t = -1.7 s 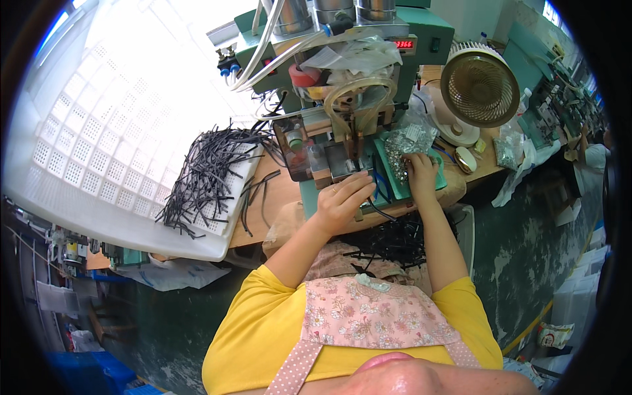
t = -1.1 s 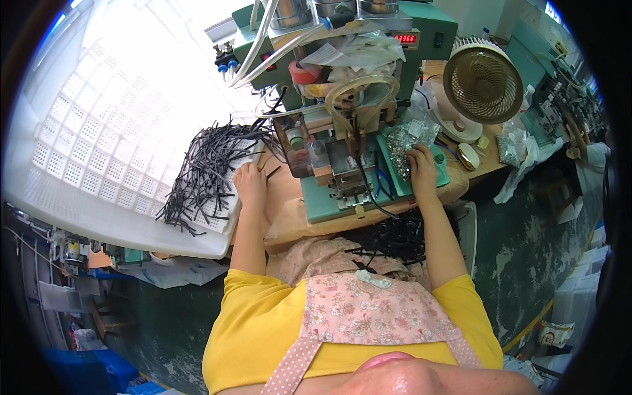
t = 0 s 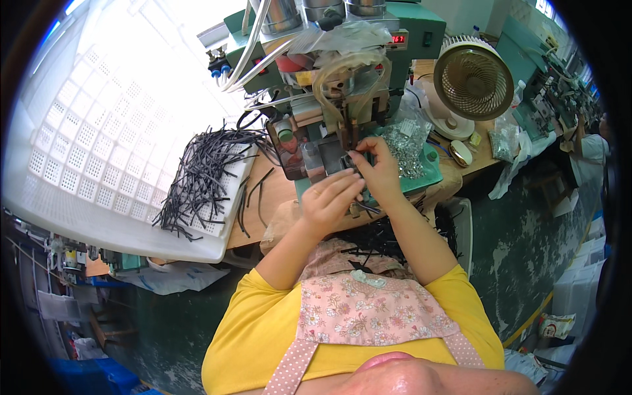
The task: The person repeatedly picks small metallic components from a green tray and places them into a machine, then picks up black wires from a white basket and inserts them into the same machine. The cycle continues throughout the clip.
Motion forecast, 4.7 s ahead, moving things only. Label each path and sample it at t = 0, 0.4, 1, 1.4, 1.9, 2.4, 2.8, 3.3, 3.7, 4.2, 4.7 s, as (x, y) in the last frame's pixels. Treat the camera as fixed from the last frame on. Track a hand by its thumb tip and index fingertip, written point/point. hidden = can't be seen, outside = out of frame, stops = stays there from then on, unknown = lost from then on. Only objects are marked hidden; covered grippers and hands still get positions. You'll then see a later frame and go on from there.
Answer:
black cord: (257, 184) (257, 184) (268, 173) (252, 156) (255, 166) (367, 211) (378, 210) (368, 199) (368, 199) (368, 199) hidden
black cord: (260, 204) (260, 204) (260, 204) (260, 204) (260, 204) (260, 204) (260, 204) (251, 180) (255, 159) (254, 163) (365, 201)
left hand: (354, 191)/(361, 181) (365, 191)/(369, 181) (263, 177)/(260, 173) (245, 151)/(246, 151) (253, 164)/(258, 154) (355, 192)/(363, 182) (366, 189)/(369, 180) (267, 191)/(262, 182) (261, 159)/(262, 162) (256, 164)/(256, 156) (345, 189)/(352, 178)
right hand: (351, 154)/(358, 146) (411, 154)/(414, 145) (399, 156)/(400, 151) (400, 156)/(400, 152) (385, 154)/(386, 148) (352, 154)/(357, 147) (407, 159)/(408, 153) (399, 158)/(401, 153) (399, 157)/(401, 153) (390, 155)/(390, 150) (350, 155)/(358, 147)

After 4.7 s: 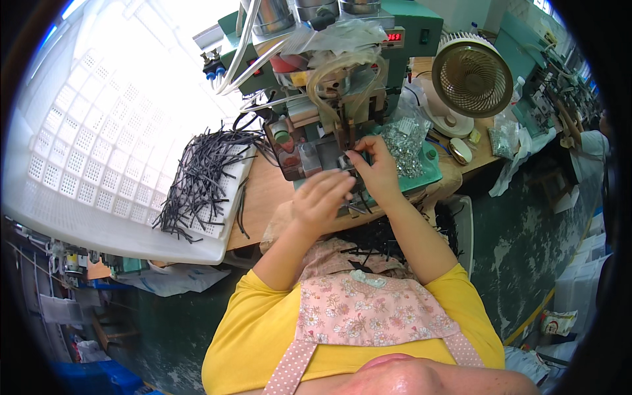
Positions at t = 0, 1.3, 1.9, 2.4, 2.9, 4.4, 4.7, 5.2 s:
black cord: hidden (256, 181) (253, 163) (362, 211) (376, 205) (365, 198) hidden hidden
black cord: hidden hidden (236, 214) (236, 214) (236, 214) (255, 166) (300, 181) (377, 207)
left hand: (343, 190)/(349, 178) (249, 183)/(247, 183) (252, 162)/(252, 154) (354, 191)/(360, 179) (364, 190)/(368, 179) (249, 162)/(248, 157) (331, 184)/(334, 176) (363, 189)/(367, 179)
right hand: (348, 155)/(356, 146) (397, 157)/(399, 152) (379, 153)/(378, 148) (349, 155)/(356, 146) (400, 158)/(399, 151) (359, 156)/(360, 148) (349, 156)/(356, 148) (406, 164)/(406, 157)

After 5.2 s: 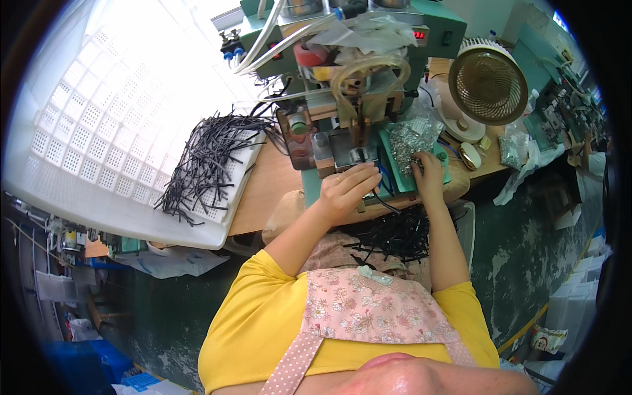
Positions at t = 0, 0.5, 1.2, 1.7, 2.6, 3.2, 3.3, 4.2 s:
bunch of black cords: (210, 159) (210, 159) (210, 159) (210, 159) (210, 159) (211, 157) (213, 157) (254, 151)
black cord: (384, 203) (375, 194) (375, 194) (375, 194) hidden hidden hidden hidden
black cord: hidden hidden (258, 151) (269, 150) (388, 202) (376, 202) stops
left hand: (373, 184)/(378, 174) (252, 167)/(250, 161) (259, 153)/(250, 144) (276, 151)/(285, 143) (372, 188)/(380, 178) (178, 176)/(173, 184) (184, 174)/(178, 181) (231, 123)/(234, 118)
right hand: (415, 164)/(416, 157) (410, 154)/(409, 148) (408, 156)/(409, 152) (377, 146)/(377, 139) (416, 160)/(416, 151) (413, 156)/(412, 149) (412, 156)/(412, 150) (377, 144)/(374, 136)

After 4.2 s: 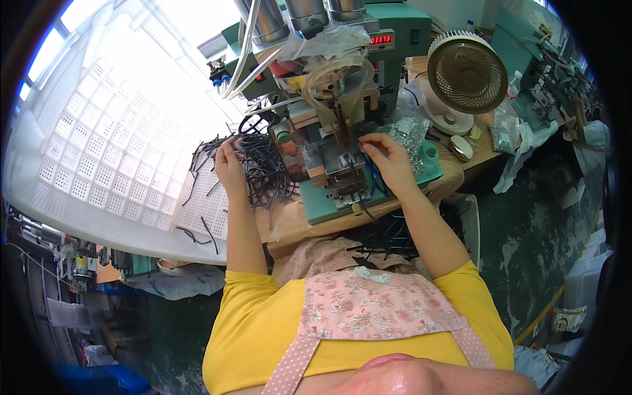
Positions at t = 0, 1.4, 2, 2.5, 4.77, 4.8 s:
black cord: (235, 148) (373, 202) (366, 192) (366, 192) hidden hidden
black cord: (210, 234) (210, 234) (206, 218) (224, 184) (368, 200) (368, 200)
left hand: (228, 143)/(231, 138) (359, 186)/(366, 177) (210, 224)/(202, 226) (224, 183)/(221, 180) (366, 191)/(372, 179) (367, 192)/(373, 180)
right hand: (364, 148)/(360, 141) (385, 157)/(381, 150) (398, 155)/(398, 150) (394, 155)/(396, 152) (410, 167)/(409, 161) (408, 164)/(408, 159)

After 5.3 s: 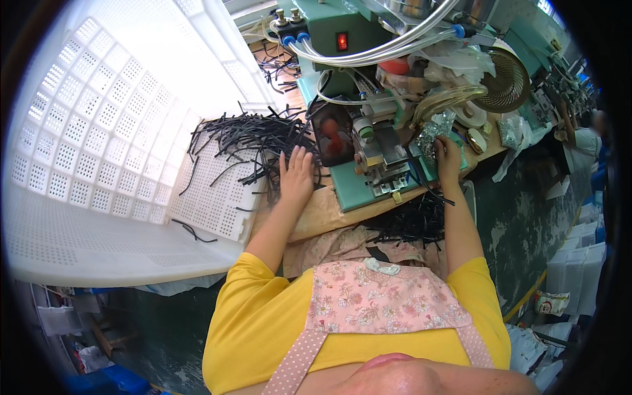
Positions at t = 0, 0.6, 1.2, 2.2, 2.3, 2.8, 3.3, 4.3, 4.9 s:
black cord: hidden (280, 145) hidden (404, 199) (405, 199) (401, 186) (401, 186) hidden hidden
left hand: (313, 166)/(309, 155) (284, 147)/(283, 137) (387, 172)/(394, 161) (411, 176)/(417, 168) (411, 175)/(417, 167) (308, 160)/(298, 151) (292, 167)/(290, 157) (416, 181)/(423, 171) (405, 187)/(412, 178)
right hand: (437, 142)/(438, 137) (427, 143)/(432, 141) (396, 142)/(404, 137) (448, 157)/(448, 148) (445, 161)/(443, 151) (427, 143)/(426, 137) (426, 146)/(427, 140) (409, 142)/(414, 134) (430, 150)/(429, 145)

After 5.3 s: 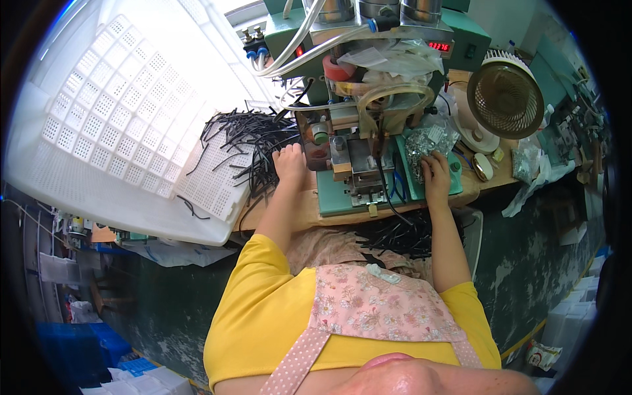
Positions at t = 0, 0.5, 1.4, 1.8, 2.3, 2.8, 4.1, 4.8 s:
black cord: hidden (282, 178) (391, 213) (393, 213) (388, 202) (388, 202) hidden hidden
black cord: hidden hidden hidden hidden hidden (271, 153) (392, 213) (385, 201)
left hand: (298, 153)/(296, 152) (281, 179)/(277, 178) (384, 192)/(391, 182) (384, 192)/(392, 184) (286, 142)/(283, 139) (273, 148)/(269, 145) (385, 192)/(392, 183) (283, 133)/(282, 130)
right hand: (422, 162)/(425, 157) (422, 164)/(424, 161) (404, 153)/(412, 146) (432, 177)/(433, 169) (423, 164)/(423, 157) (425, 163)/(425, 157) (441, 179)/(442, 171) (426, 166)/(426, 159)

